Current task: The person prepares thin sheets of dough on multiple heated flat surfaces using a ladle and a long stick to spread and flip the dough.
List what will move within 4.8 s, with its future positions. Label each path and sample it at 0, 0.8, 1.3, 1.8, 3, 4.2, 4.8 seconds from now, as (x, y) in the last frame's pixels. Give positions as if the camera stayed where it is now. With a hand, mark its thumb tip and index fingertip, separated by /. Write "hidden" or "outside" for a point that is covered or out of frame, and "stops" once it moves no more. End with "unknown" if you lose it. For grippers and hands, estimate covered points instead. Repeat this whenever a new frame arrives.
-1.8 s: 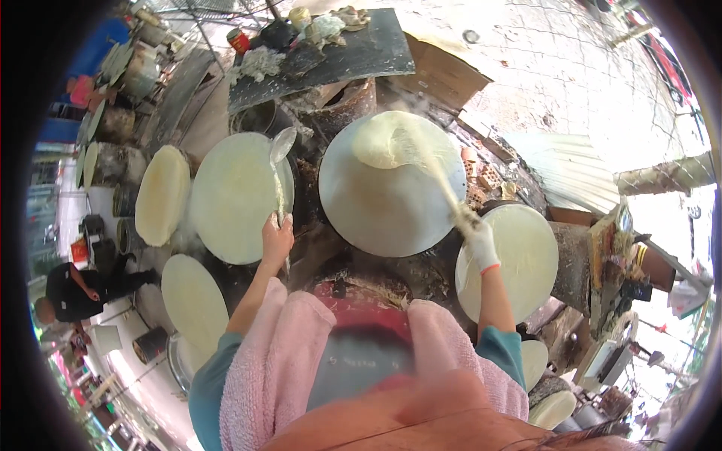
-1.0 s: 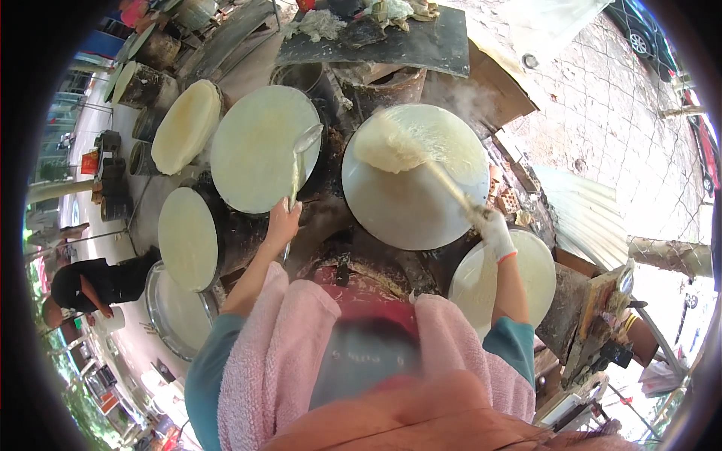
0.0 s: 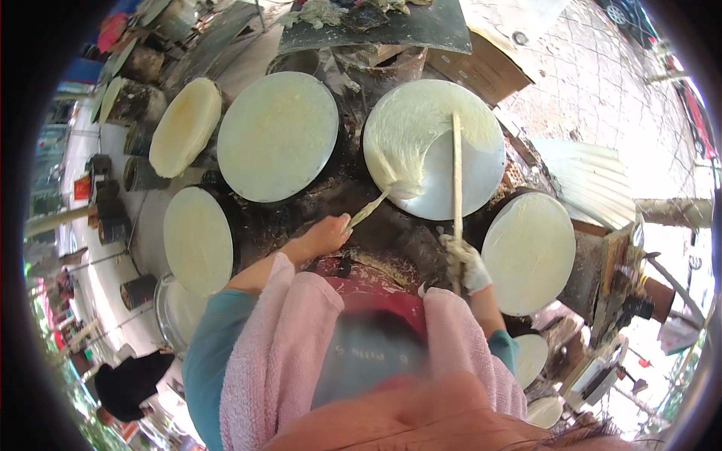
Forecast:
metal ladle: (368, 210) (293, 171) (309, 199) (331, 204) (379, 156) (382, 158) (374, 113)
long wooden spreading stick: (458, 194) (391, 161) (430, 178) (475, 153) (474, 176) (403, 162) (397, 223)
left hand: (349, 229)/(345, 222) (292, 201)/(291, 200) (319, 223)/(317, 230) (340, 233)/(338, 239) (382, 183)/(376, 190) (391, 161)/(388, 164) (348, 113)/(370, 116)
right hand: (452, 241)/(450, 237) (396, 214)/(397, 216) (443, 234)/(442, 237) (479, 207)/(495, 198) (465, 228)/(465, 220) (377, 222)/(379, 216) (404, 254)/(411, 249)

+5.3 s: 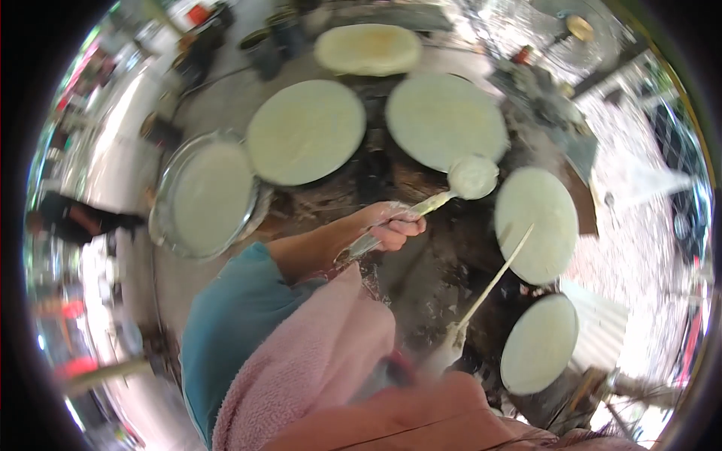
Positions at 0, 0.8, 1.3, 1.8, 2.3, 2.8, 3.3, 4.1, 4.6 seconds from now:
metal ladle: (426, 205) (228, 209) (221, 248) (156, 246) (122, 179) (200, 257) outside outside outside
long wooden spreading stick: (492, 284) (285, 240) (253, 275) (209, 274) (264, 263) (312, 354) outside outside outside
left hand: (411, 215)/(417, 230) (223, 222)/(221, 223) (222, 252)/(222, 259) (155, 248)/(157, 257) (124, 176)/(128, 184) (194, 258)/(192, 271) outside outside outside/(383, 450)
right hand: (451, 328)/(462, 322) (281, 294)/(295, 282) (252, 323)/(266, 315) (225, 335)/(236, 321) (251, 320)/(268, 313) (270, 372)/(286, 376) (266, 435)/(270, 438) (310, 443)/(310, 445) outside

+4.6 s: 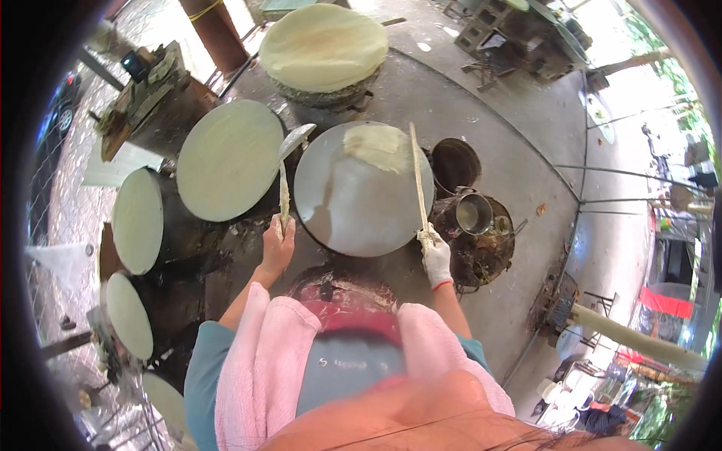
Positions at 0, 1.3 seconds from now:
metal ladle: (284, 189) (272, 236)
long wooden spreading stick: (420, 187) (370, 184)
left hand: (294, 221)/(292, 220) (290, 255)/(289, 259)
right hand: (415, 233)/(418, 223) (420, 211)/(414, 206)

